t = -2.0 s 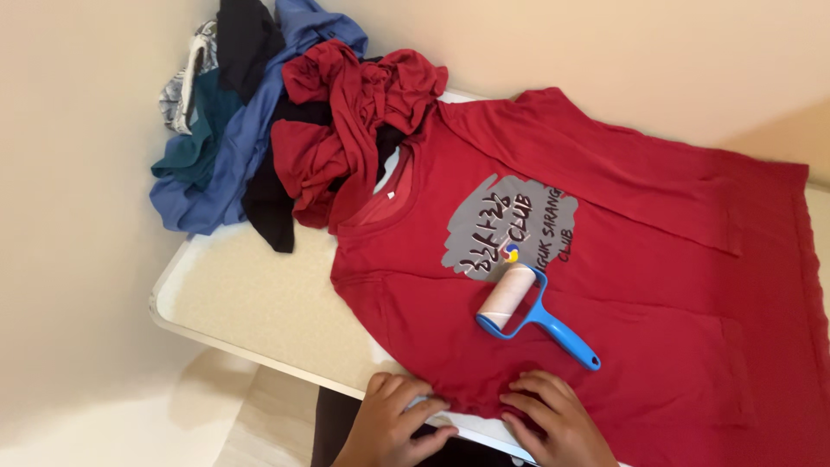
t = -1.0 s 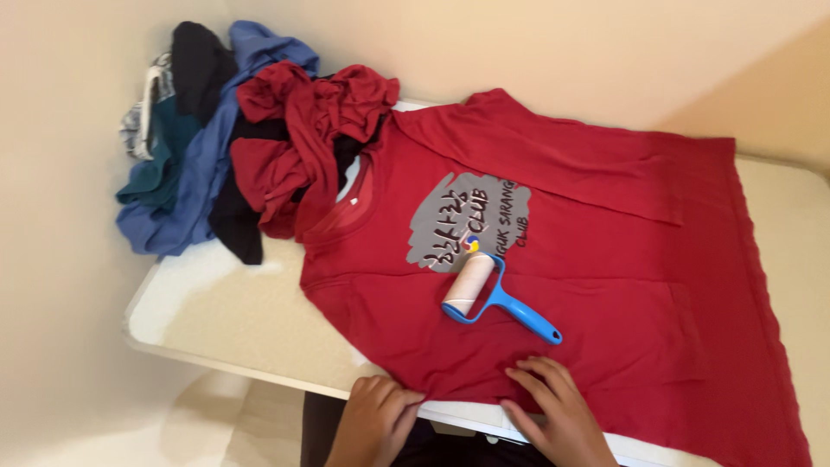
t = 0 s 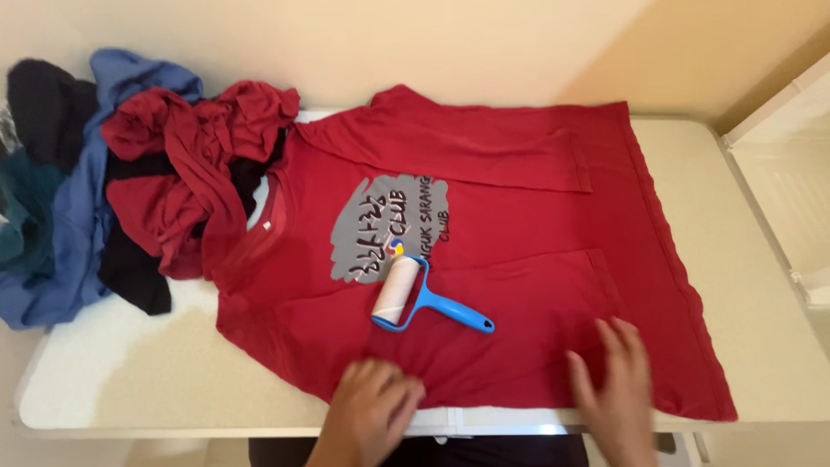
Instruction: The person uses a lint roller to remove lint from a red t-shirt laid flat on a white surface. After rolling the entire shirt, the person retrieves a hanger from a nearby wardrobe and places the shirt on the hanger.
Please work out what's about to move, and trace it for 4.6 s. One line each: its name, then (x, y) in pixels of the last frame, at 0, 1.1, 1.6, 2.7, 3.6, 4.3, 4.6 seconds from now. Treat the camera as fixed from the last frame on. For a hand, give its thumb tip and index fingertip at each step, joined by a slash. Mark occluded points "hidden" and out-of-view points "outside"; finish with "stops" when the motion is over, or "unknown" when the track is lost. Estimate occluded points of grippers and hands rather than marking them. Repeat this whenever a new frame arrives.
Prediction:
blue-handled lint roller: (420, 297) (473, 299) (489, 317) (465, 297) (422, 330) (391, 343) (389, 345)
left hand: (415, 397)/(411, 388) (439, 371)/(418, 302) (445, 385)/(414, 299) (460, 368)/(452, 324) (409, 359)/(412, 321) (370, 374)/(379, 333) (368, 375)/(380, 336)
right hand: (571, 355)/(599, 320) (484, 331)/(488, 303) (505, 349)/(505, 318) (469, 331)/(473, 303) (547, 298)/(566, 269) (532, 288)/(562, 254) (541, 299)/(573, 266)

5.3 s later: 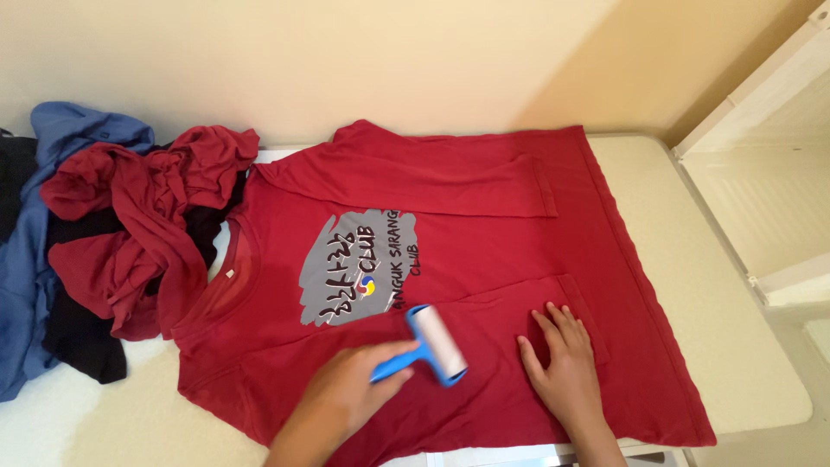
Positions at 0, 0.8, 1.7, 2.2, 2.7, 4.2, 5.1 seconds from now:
blue-handled lint roller: (424, 350) (473, 330) (476, 341) (430, 357) (466, 357) (525, 348) (464, 417)
left hand: (410, 374)/(414, 344) (460, 350)/(467, 325) (456, 362)/(466, 336) (403, 386)/(415, 353) (435, 377)/(455, 346) (499, 364)/(514, 338) (436, 441)/(454, 410)
right hand: (522, 340)/(537, 313) (533, 341)/(557, 308) (573, 333)/(580, 313) (586, 329)/(593, 310) (653, 362)/(670, 339) (572, 371)/(586, 342) (574, 367)/(586, 342)

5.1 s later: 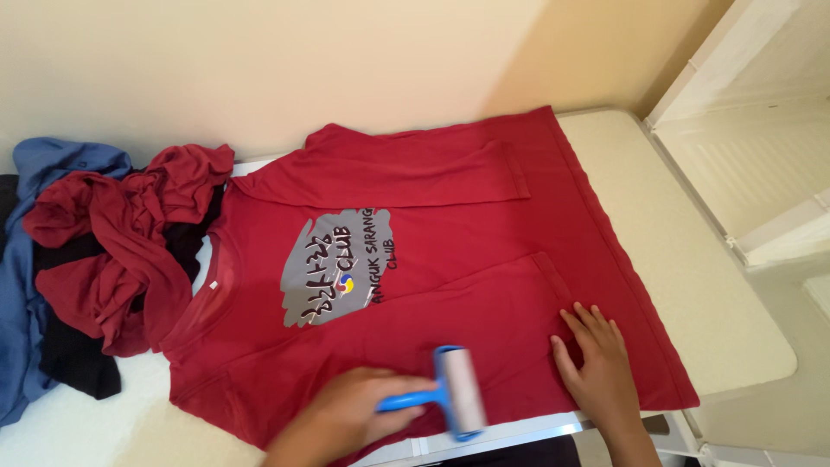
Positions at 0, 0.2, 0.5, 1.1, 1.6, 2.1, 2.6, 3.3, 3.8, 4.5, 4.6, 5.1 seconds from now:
blue-handled lint roller: (444, 394) (504, 385) (473, 396) (557, 387) (533, 395) (647, 367) (586, 369) (680, 355) (543, 384) (594, 346) (588, 351) (460, 368)
left hand: (417, 419)/(433, 388) (479, 406)/(494, 377) (442, 420)/(462, 384) (531, 409)/(547, 381) (505, 417)/(520, 385) (625, 383)/(632, 360) (564, 389)/(576, 359) (659, 372)/(669, 347) (519, 408)/(534, 374) (580, 366)/(586, 339) (573, 372)/(580, 347) (439, 396)/(446, 358)
right hand: (554, 338)/(566, 313) (569, 334)/(572, 312) (618, 342)/(622, 321) (708, 370)/(703, 349) (714, 382)/(722, 360) (735, 401)/(747, 383) (697, 398)/(711, 384) (705, 403)/(726, 388) (688, 390)/(702, 366) (667, 358)/(675, 333) (661, 356)/(667, 332) (585, 334)/(630, 313)

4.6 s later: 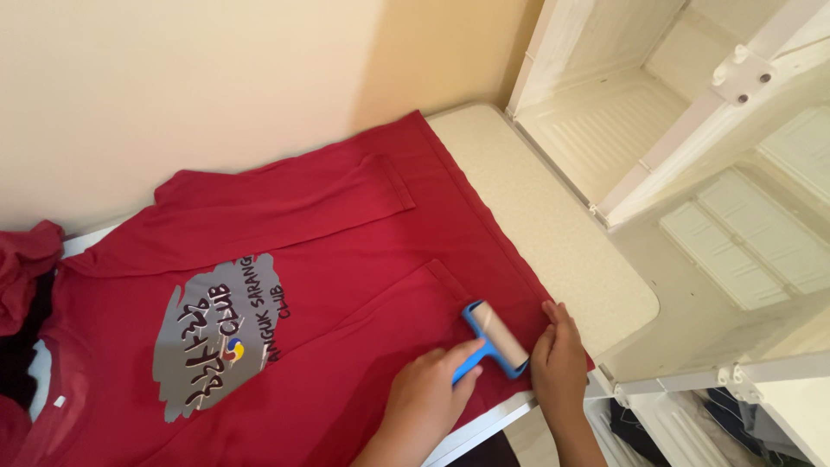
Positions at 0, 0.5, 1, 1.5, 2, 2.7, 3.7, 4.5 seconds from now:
blue-handled lint roller: (486, 345) (378, 396) (460, 288) (396, 352) (455, 285) (408, 342) (466, 272) (450, 266)
left hand: (477, 371)/(480, 343) (363, 432)/(361, 391) (452, 308)/(451, 285) (382, 385)/(383, 346) (445, 306)/(443, 283) (394, 378)/(394, 338) (459, 291)/(458, 268) (442, 285)/(438, 263)
right hand: (551, 327)/(552, 302) (486, 325)/(520, 293) (484, 331)/(527, 291) (484, 332)/(531, 293) stops

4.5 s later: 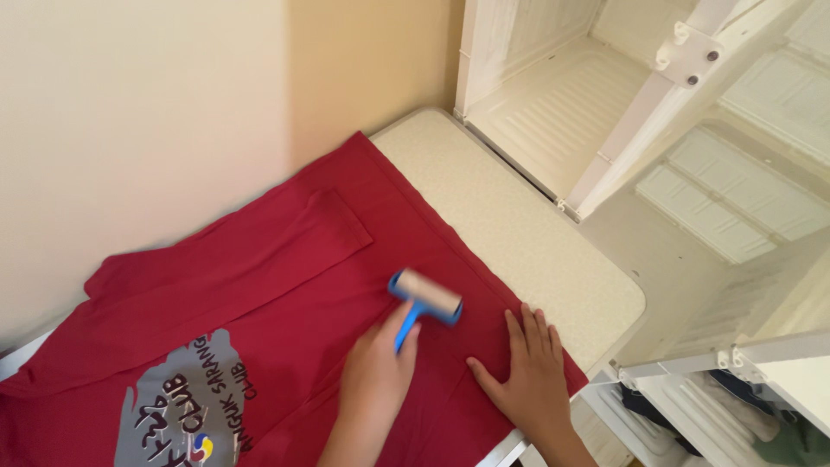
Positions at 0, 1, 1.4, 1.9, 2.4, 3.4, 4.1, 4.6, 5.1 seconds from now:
blue-handled lint roller: (419, 306) (364, 407) (417, 271) (379, 327) outside outside outside (287, 462) (305, 459)
red long-sleeved t-shirt with grey print: (262, 383) (262, 383) (262, 383) (262, 383) (262, 383) (277, 377) (279, 372) (253, 383) (253, 383)
left hand: (413, 330)/(406, 304) (361, 440)/(345, 406) (413, 292)/(408, 267) (373, 354)/(366, 323) outside outside outside outside/(281, 455) outside
right hand: (472, 361)/(513, 312) (476, 360)/(513, 311) (479, 358)/(518, 312) (479, 356)/(518, 308) (439, 352)/(456, 300) (381, 306)/(385, 291) (381, 299)/(384, 290) outside/(341, 461) outside/(331, 454)

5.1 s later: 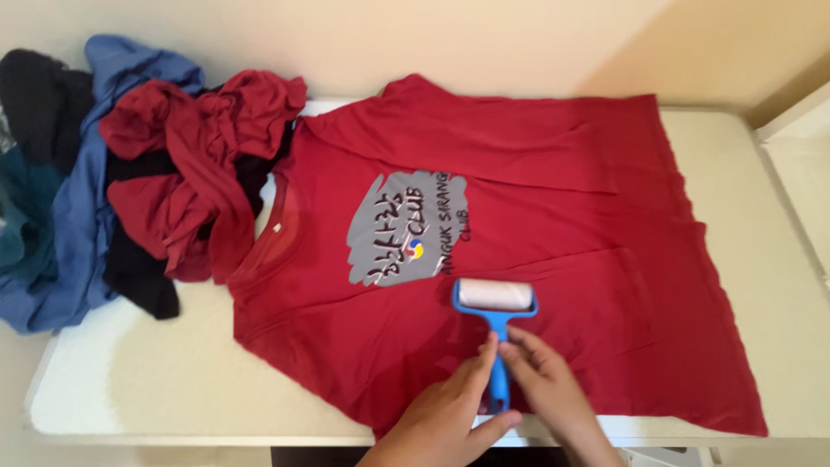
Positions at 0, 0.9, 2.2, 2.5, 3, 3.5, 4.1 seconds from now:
blue-handled lint roller: (497, 318) (444, 341) (355, 347) (384, 351) (303, 352) (454, 344) (404, 346)
left hand: (510, 424)/(484, 337) (288, 331)/(283, 314) (236, 340)/(234, 330) (233, 341)/(233, 327) (230, 342)/(227, 325) (286, 349)/(288, 332) (384, 419)/(339, 343)
right hand: (507, 351)/(494, 333) (460, 362)/(456, 329) (373, 358)/(363, 333) (407, 367)/(388, 333) (326, 364)/(309, 336) (476, 363)/(457, 327) (427, 361)/(412, 323)

